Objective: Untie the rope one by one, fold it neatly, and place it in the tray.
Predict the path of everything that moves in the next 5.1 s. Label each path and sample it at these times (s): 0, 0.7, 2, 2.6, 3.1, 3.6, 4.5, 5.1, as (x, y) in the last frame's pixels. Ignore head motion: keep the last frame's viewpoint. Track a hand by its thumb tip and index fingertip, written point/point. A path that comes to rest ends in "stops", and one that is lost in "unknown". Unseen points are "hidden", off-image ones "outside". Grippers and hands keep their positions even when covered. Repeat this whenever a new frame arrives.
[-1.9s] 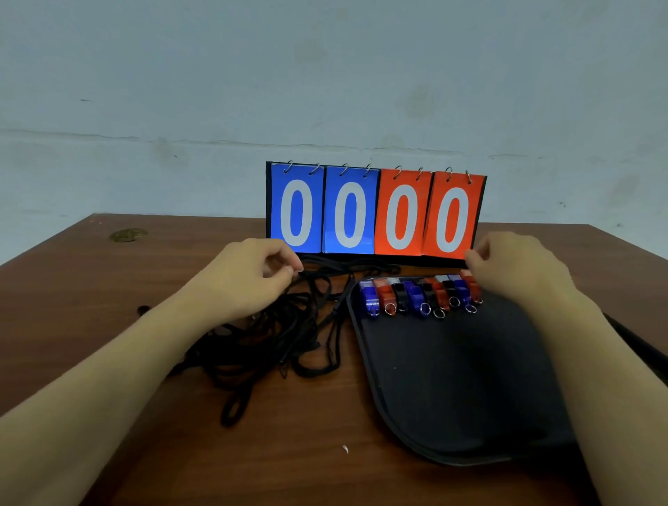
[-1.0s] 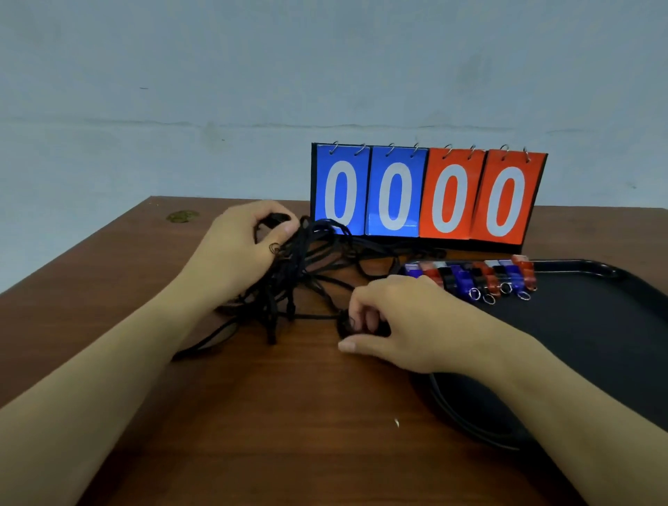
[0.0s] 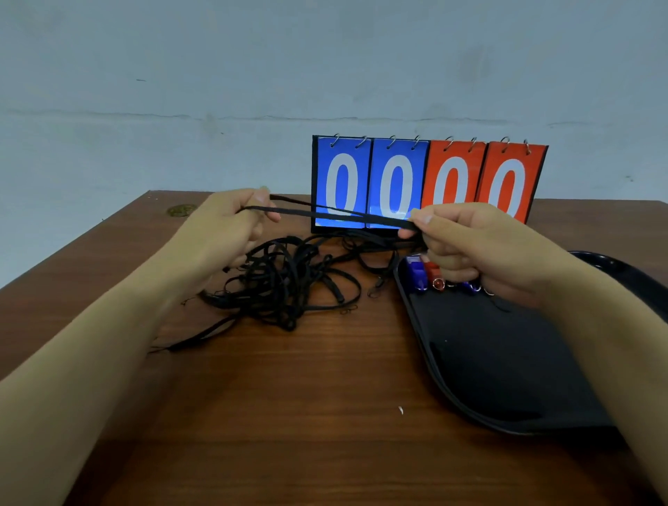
black lanyard rope: (339, 216) (368, 245) (369, 235) (358, 229) (358, 225) (357, 229) (369, 245) (356, 235)
left hand: (264, 189)/(276, 218) (346, 249)/(360, 262) (352, 222)/(366, 211) (301, 207)/(316, 204) (293, 204)/(307, 200) (293, 201)/(304, 194) (337, 221)/(343, 214) (310, 212)/(314, 208)
right hand: (416, 215)/(398, 241) (391, 238)/(365, 240) (372, 248)/(364, 272) (378, 241)/(365, 257) (388, 233)/(365, 243) (388, 234)/(383, 259) (359, 259)/(353, 251) (373, 246)/(363, 258)

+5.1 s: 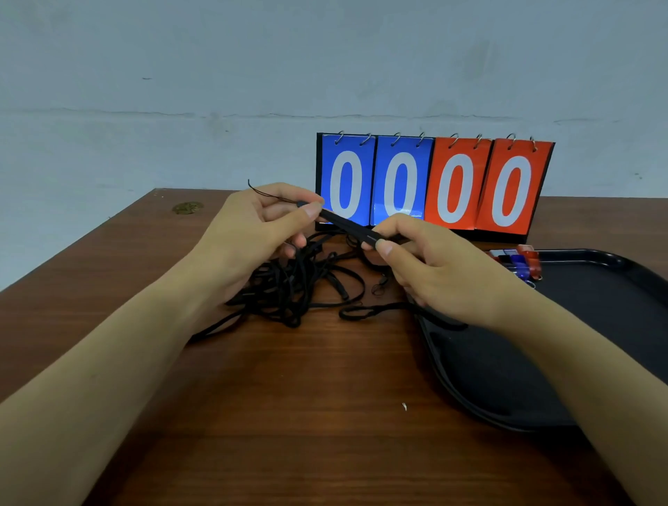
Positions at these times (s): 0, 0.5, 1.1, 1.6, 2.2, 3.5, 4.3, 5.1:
black lanyard rope: (360, 233) (358, 219) (354, 220) (337, 212) (311, 196) (377, 294) (363, 297) (363, 302)
left hand: (314, 210)/(319, 205) (269, 195)/(273, 189) (273, 194)/(276, 189) (241, 191)/(243, 188) (194, 210)/(195, 206) (353, 216)/(350, 227) (363, 237)/(378, 238) (378, 224)/(378, 234)
right hand: (377, 244)/(367, 255) (392, 225)/(382, 250) (380, 230)/(368, 224) (399, 211)/(392, 246) (439, 176)/(445, 215) (414, 202)/(390, 222) (379, 231)/(381, 231) (366, 253)/(344, 240)

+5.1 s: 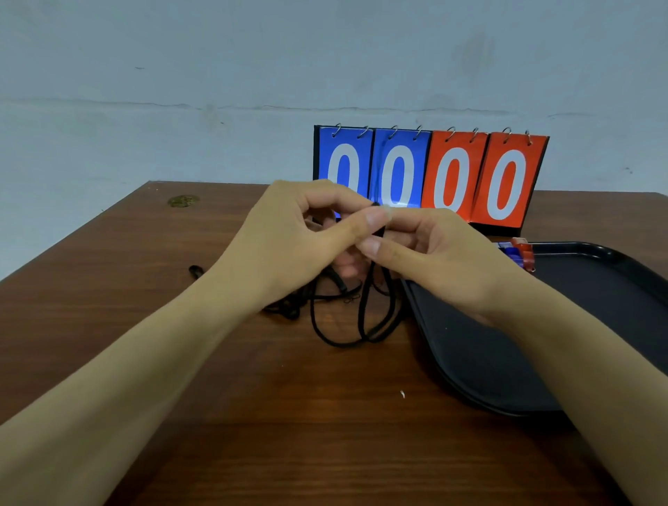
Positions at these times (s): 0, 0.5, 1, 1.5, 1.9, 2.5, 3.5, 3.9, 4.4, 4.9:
black lanyard rope: (372, 287) (374, 230) (444, 240) (541, 275) (543, 294) (482, 299) stops
black lanyard rope: hidden hidden hidden hidden hidden hidden (369, 236) (366, 197) (360, 148) (356, 159)
tangled bunch of black ropes: (292, 303) (292, 303) (292, 303) (292, 303) (292, 303) (292, 303) (314, 292) (307, 274) (301, 275) (294, 265)
left hand: (378, 216)/(378, 225) (354, 173)/(363, 193) (369, 237)/(366, 245) (447, 266)/(438, 273) (447, 284)/(430, 285) (344, 261)/(333, 268) (359, 222)/(354, 235) (307, 203)/(302, 235) (253, 154)/(253, 184) (237, 144)/(239, 180)
right hand: (366, 244)/(343, 232) (360, 241)/(343, 271) (466, 230)/(480, 264) (541, 256)/(531, 268) (538, 272)/(542, 279) (434, 233)/(433, 242) (371, 256)/(367, 272) (429, 187)/(415, 214) (465, 150)/(449, 143) (479, 155)/(470, 114)

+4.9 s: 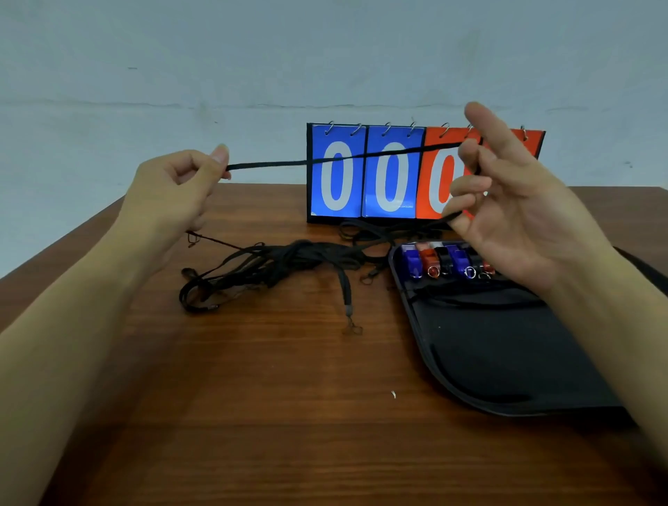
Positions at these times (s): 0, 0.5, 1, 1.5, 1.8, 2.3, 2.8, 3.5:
black lanyard rope: (344, 158) (344, 215) (311, 170) (284, 202) (268, 209) (285, 247) (293, 246) (278, 193)
tangled bunch of black ropes: (282, 265) (280, 273) (276, 284) stops
black lanyard rope: hidden hidden hidden (345, 299) (346, 292) (422, 195) (418, 242) (368, 335)
left hand: (225, 144)/(228, 180) (259, 177)/(238, 231) (220, 151)/(224, 167) (251, 159)/(257, 162) (242, 164)/(249, 180) (273, 237)/(252, 274) (254, 236)/(228, 269) (173, 129)/(166, 160)
right hand: (468, 152)/(459, 110) (456, 190)/(438, 143) (425, 215)/(407, 169) (360, 294)/(323, 252) (358, 286)/(355, 275) (454, 148)/(430, 181) (423, 172)/(386, 199) (379, 247)/(378, 248)

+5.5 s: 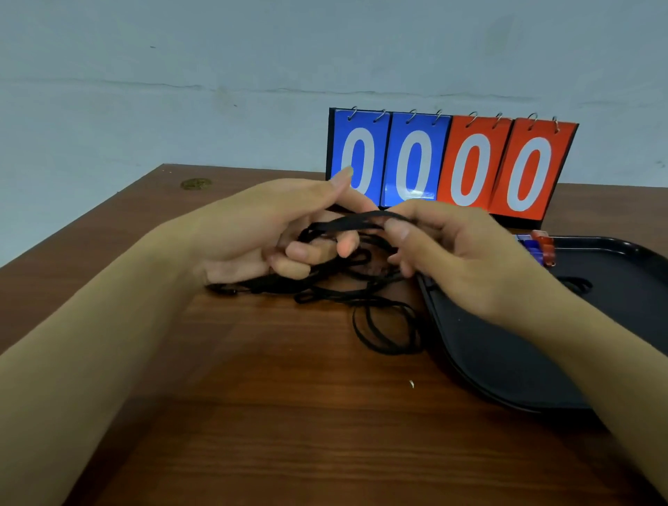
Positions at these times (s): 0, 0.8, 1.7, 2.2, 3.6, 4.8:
black lanyard rope: (360, 220) (388, 194) (381, 247) (378, 239) (354, 201) (361, 181)
left hand: (390, 199)/(370, 227) (308, 198)/(315, 216) (378, 239)/(362, 246) (356, 222)/(359, 238) (277, 176)/(280, 193) (227, 194)/(229, 213)
right hand: (390, 229)/(371, 236) (481, 178)/(455, 171) (391, 241)/(366, 227) (394, 239)/(370, 244) (429, 201)/(435, 243) (514, 128)/(487, 144)

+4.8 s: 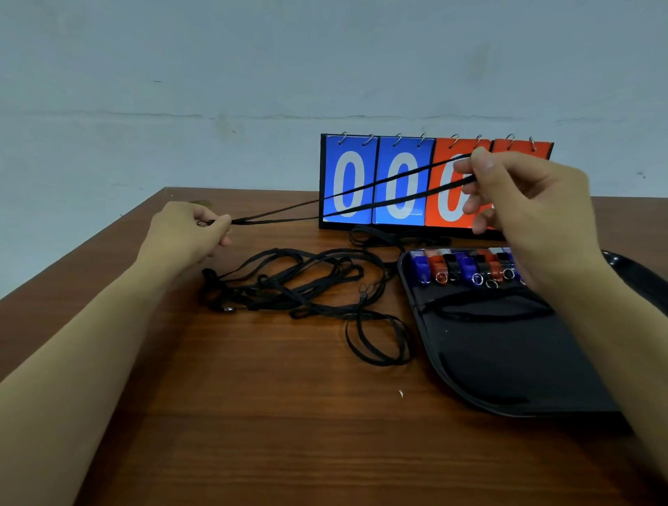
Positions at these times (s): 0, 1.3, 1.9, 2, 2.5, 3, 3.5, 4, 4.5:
black lanyard rope: (350, 201) (379, 252) (385, 272) (384, 272) (383, 232) (473, 272) (495, 292) hidden hidden
left hand: (225, 216)/(227, 234) (352, 224)/(363, 224) (376, 240)/(381, 249) (374, 234)/(379, 242) (351, 225)/(355, 228) (441, 275)/(435, 277) (462, 287)/(457, 278) (348, 278)/(350, 285) (362, 299)/(351, 305)
right hand: (482, 154)/(460, 167) (413, 226)/(396, 211) (386, 240)/(362, 208) (385, 240)/(358, 201) (413, 224)/(426, 261) (512, 256)/(528, 268) (524, 265)/(547, 273) (399, 263)/(407, 270) (384, 281)/(383, 286)

